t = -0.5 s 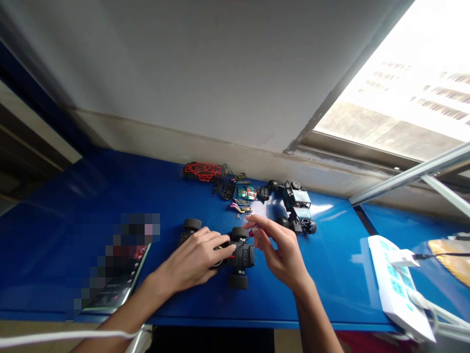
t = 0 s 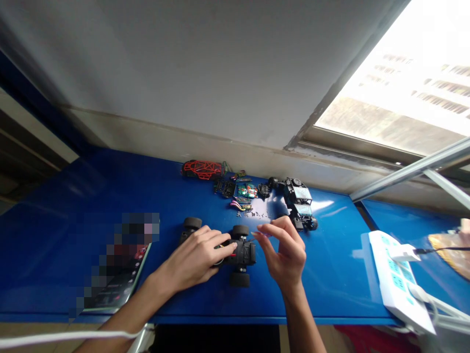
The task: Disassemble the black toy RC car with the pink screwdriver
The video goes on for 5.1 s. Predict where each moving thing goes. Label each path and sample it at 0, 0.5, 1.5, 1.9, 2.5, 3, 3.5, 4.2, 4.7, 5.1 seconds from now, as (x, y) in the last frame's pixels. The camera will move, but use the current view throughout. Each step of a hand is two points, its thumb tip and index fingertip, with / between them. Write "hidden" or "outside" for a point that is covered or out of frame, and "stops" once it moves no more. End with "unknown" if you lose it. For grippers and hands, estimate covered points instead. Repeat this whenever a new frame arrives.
pink screwdriver: (258, 233) (258, 236) (254, 242) (258, 240) (256, 237) (258, 236) (256, 235) stops
right hand: (259, 233)/(258, 226) (267, 240)/(266, 223) (254, 238)/(254, 232) (263, 242)/(261, 224) (262, 238)/(259, 221) (260, 238)/(260, 225) (260, 236)/(259, 219) (254, 234)/(254, 225) (258, 238)/(257, 218) (255, 235)/(254, 225)

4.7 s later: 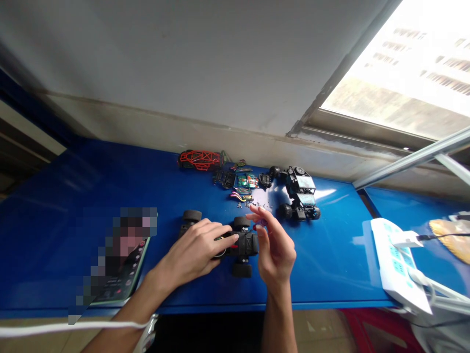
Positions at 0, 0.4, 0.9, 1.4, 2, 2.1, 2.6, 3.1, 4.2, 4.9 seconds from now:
right hand: (260, 230)/(259, 211) (257, 227)/(256, 217) (261, 228)/(257, 213) (256, 228)/(253, 215) (257, 230)/(255, 211) (259, 232)/(259, 212) (255, 226)/(254, 215) (257, 227)/(256, 213) (266, 232)/(261, 212) (257, 226)/(255, 221)

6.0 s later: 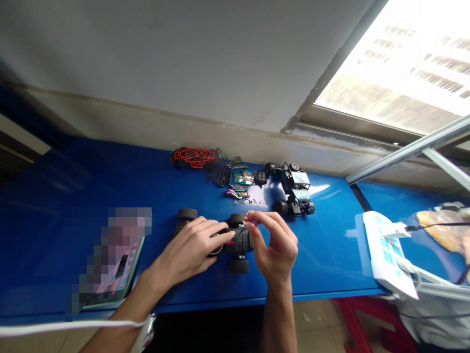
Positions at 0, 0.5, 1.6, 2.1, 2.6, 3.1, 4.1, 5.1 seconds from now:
pink screwdriver: (253, 224) (255, 223) (255, 224) (261, 223) (276, 215) (265, 211) (260, 211) (267, 217)
left hand: (215, 250)/(234, 238) (214, 249)/(234, 238) (213, 249)/(234, 236) (224, 255)/(235, 238) (226, 254)/(234, 236) (232, 215)/(237, 213) (229, 217)/(234, 215) (228, 216)/(233, 212)
right hand: (253, 225)/(248, 215) (254, 222)/(254, 211) (285, 225)/(290, 224) (256, 225)/(258, 209) (275, 219)/(285, 215) (267, 216)/(271, 211) (261, 217)/(265, 211) (271, 218)/(277, 213)

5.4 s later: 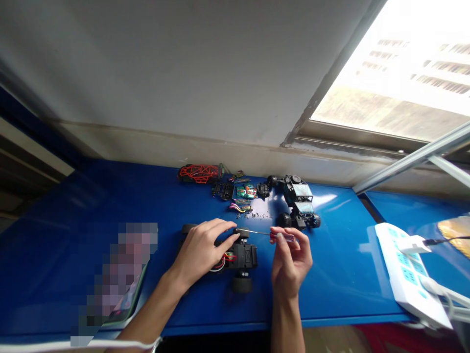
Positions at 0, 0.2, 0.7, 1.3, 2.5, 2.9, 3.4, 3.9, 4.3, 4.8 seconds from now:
pink screwdriver: (272, 235) (270, 237) (271, 236) (269, 236) (265, 236) (264, 232) (271, 235) (263, 253) (253, 257) (238, 260)
right hand: (280, 236)/(286, 232) (277, 237)/(282, 232) (278, 236)/(283, 232) (276, 236)/(281, 231) (270, 236)/(279, 229) (268, 232)/(276, 222) (276, 235)/(288, 226) (266, 256)/(279, 237) (256, 259)/(267, 242) (239, 258)/(237, 244)

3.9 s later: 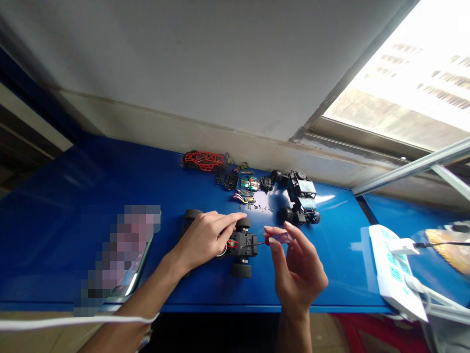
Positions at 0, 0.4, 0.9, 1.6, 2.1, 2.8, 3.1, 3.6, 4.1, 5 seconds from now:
pink screwdriver: (269, 241) (260, 244) (246, 246) (250, 243) (250, 244) (250, 244) (250, 241) (250, 242) (254, 242) (249, 245)
left hand: (233, 225)/(245, 216) (235, 226)/(246, 217) (235, 226)/(246, 219) (228, 215)/(236, 207) (228, 217)/(235, 213) stops
right hand: (271, 245)/(287, 227) (262, 247)/(277, 230) (245, 245)/(247, 230) (258, 247)/(257, 234) (253, 242)/(250, 234) (252, 245)/(249, 238) (256, 241)/(253, 227) (254, 244)/(253, 233) (265, 244)/(261, 226) (247, 245)/(247, 243)

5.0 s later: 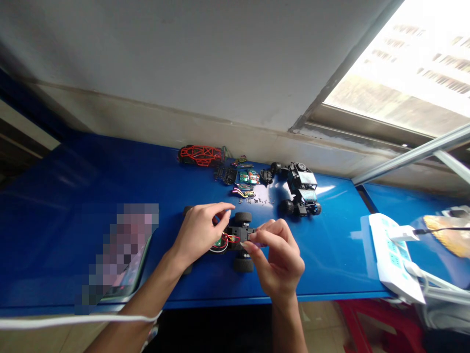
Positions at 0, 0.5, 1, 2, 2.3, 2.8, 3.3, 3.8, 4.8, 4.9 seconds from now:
pink screwdriver: (251, 241) (250, 242) (253, 242) (250, 239) (252, 243) (248, 243) (247, 242) (249, 239) (266, 198) (267, 199)
left hand: (230, 212)/(237, 210) (229, 212)/(236, 210) (230, 214)/(236, 211) (231, 221)/(237, 221) (225, 224)/(237, 229) (221, 222)/(235, 228) (219, 221)/(231, 227) (220, 222)/(232, 228) (225, 219)/(237, 224) (225, 219)/(236, 224)
right hand: (249, 240)/(249, 239) (256, 249)/(251, 229) (253, 240)/(254, 239) (252, 241)/(246, 226) (257, 250)/(249, 233) (247, 242)/(243, 241) (253, 249)/(237, 231) (244, 240)/(243, 235) (266, 200)/(269, 194) (267, 200)/(270, 194)

